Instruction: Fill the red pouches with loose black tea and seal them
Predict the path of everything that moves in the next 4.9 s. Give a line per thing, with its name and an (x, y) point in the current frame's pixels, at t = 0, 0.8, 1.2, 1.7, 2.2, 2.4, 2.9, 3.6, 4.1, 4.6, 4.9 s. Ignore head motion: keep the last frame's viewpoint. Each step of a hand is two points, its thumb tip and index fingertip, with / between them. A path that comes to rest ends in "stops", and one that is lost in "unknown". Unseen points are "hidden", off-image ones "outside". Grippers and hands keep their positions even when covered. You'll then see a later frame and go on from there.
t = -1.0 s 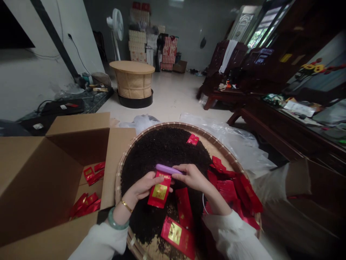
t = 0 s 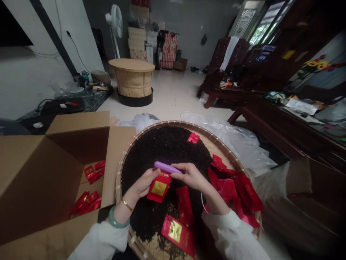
red tea pouch with gold label: (159, 187) (157, 190) (157, 191) (157, 191) (157, 191) (158, 189) (157, 184) (165, 181) (162, 181) (164, 178) (165, 178)
purple handheld heat sealer: (169, 168) (168, 171) (168, 172) (168, 171) (168, 172) (168, 169) (178, 164) stops
left hand: (161, 169)/(167, 170) (161, 166)/(163, 171) (161, 166)/(162, 172) (162, 166)/(162, 172) (162, 166)/(162, 172) (164, 168)/(164, 170) (163, 167)/(160, 170) (162, 167)/(163, 169) (165, 172)/(162, 164) (165, 173)/(162, 171) (165, 173)/(161, 171)
right hand: (169, 175)/(166, 170) (162, 171)/(162, 176) (163, 171)/(161, 176) (162, 172)/(161, 174) (163, 172)/(162, 173) (164, 170)/(162, 172) (178, 165)/(179, 162) (171, 167)/(169, 170) (171, 170)/(169, 170) (171, 171)/(171, 168) (171, 172)/(170, 171)

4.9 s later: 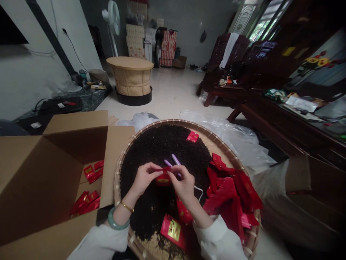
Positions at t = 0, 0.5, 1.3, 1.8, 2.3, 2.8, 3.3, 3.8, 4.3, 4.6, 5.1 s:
red tea pouch with gold label: (163, 178) (163, 178) (161, 180) (159, 178) (158, 180) (158, 184) (158, 184) (158, 184) (158, 179) (124, 162) (90, 200)
purple handheld heat sealer: (175, 162) (175, 162) (175, 162) (178, 163) (175, 162) (170, 166) (170, 166) (170, 166) (179, 161) (184, 166) (183, 165)
left hand: (163, 172)/(160, 170) (163, 173)/(159, 171) (163, 173)/(162, 174) (167, 176)/(165, 169) (157, 163)/(167, 172) (158, 164)/(166, 175) (159, 164)/(167, 177) (159, 165)/(167, 176) (157, 162)/(167, 174) (120, 154)/(126, 155) (131, 149)/(138, 150)
right hand: (169, 171)/(169, 170) (171, 173)/(166, 175) (168, 174)/(167, 170) (173, 164)/(176, 158) (173, 166)/(171, 159) (169, 167)/(165, 167) (169, 167)/(165, 168) (169, 168)/(165, 165) (178, 164)/(177, 160) (184, 174)/(184, 166) (185, 187)/(184, 190)

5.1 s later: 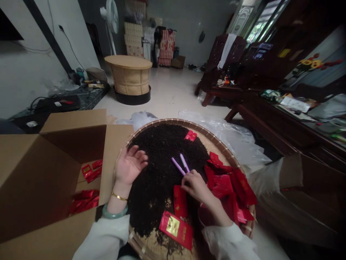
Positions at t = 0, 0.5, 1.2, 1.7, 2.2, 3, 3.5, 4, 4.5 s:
red tea pouch with gold label: (180, 201) (162, 182) (152, 180) (159, 179) (161, 178) (163, 185) (163, 181) (152, 167) (151, 168)
left hand: (130, 147)/(137, 148) (168, 172)/(171, 174) (165, 167)/(165, 174) (168, 170)/(169, 173) (168, 171)/(164, 173) (171, 179)/(172, 175) (168, 172)/(171, 176) (149, 154)/(159, 163) (148, 158)/(161, 163)
right hand: (183, 185)/(182, 187) (170, 180)/(167, 166) (165, 168)/(166, 172) (170, 173)/(166, 173) (167, 183)/(168, 184) (168, 184)/(168, 194) (166, 177)/(163, 186) (169, 205)/(157, 179) (170, 192)/(162, 184)

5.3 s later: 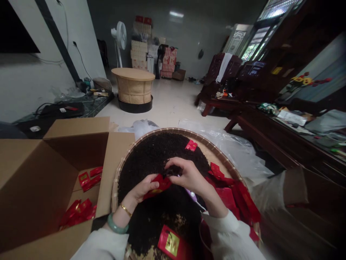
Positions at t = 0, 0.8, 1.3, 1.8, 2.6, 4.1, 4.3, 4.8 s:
red tea pouch with gold label: (158, 186) (160, 186) (160, 187) (159, 187) (152, 185) (153, 181) (156, 185) (154, 183)
left hand: (159, 184)/(165, 180) (163, 182)/(167, 177) (164, 184)/(166, 177) (162, 183)/(169, 177) (155, 176)/(161, 173) (150, 172)/(158, 165) (158, 180)/(163, 168) (157, 178)/(162, 167)
right hand: (171, 176)/(164, 171) (174, 182)/(163, 179) (175, 182)/(165, 183) (166, 191)/(156, 170) (173, 200)/(166, 179) (181, 169)/(176, 169) (187, 158)/(182, 159) (170, 173)/(160, 165)

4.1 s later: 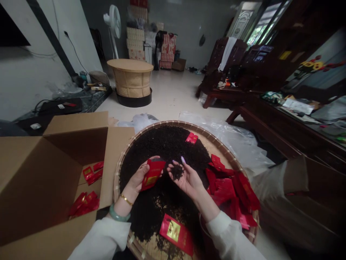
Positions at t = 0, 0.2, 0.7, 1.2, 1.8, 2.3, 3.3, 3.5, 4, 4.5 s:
red tea pouch with gold label: (152, 174) (156, 177) (154, 176) (153, 181) (165, 174) (163, 178) (159, 188) (161, 185) (159, 189) (165, 189)
left hand: (149, 165)/(158, 158) (157, 173)/(163, 161) (156, 171)/(162, 160) (158, 173)/(163, 161) (166, 176)/(170, 169) (167, 185)/(171, 172) (158, 176)/(165, 172) (160, 177)/(167, 171) (156, 182)/(163, 183) (160, 185)/(163, 190)
right hand: (181, 161)/(176, 162) (186, 150)/(182, 152) (169, 166)/(159, 159) (159, 179)/(158, 175) (167, 180)/(165, 176) (165, 190)/(165, 192) (172, 195)/(162, 189) (174, 193)/(170, 186) (179, 180)/(174, 171) (173, 183)/(168, 171)

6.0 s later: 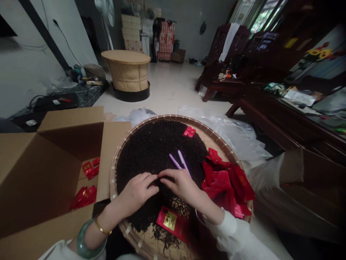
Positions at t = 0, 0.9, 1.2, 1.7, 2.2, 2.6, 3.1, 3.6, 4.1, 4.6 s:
red tea pouch with gold label: hidden (157, 185) (158, 184) (154, 185) (151, 191) (154, 192) (154, 191) (147, 195) (154, 183) (153, 184)
left hand: (155, 188)/(157, 189) (157, 189)/(159, 166) (165, 191)/(165, 184) (167, 201)/(165, 182) (147, 209)/(161, 184) (157, 211)/(164, 184) (156, 206)/(163, 181) (143, 211)/(159, 186) (150, 184)/(158, 176) (153, 183)/(159, 177)
right hand: (161, 181)/(154, 179) (159, 174)/(161, 177) (160, 170)/(165, 174) (157, 186)/(157, 184) (155, 206)/(159, 205) (156, 206)/(151, 202) (161, 202)/(156, 201) (173, 193)/(163, 181) (176, 179)/(174, 176) (162, 174)/(158, 170)

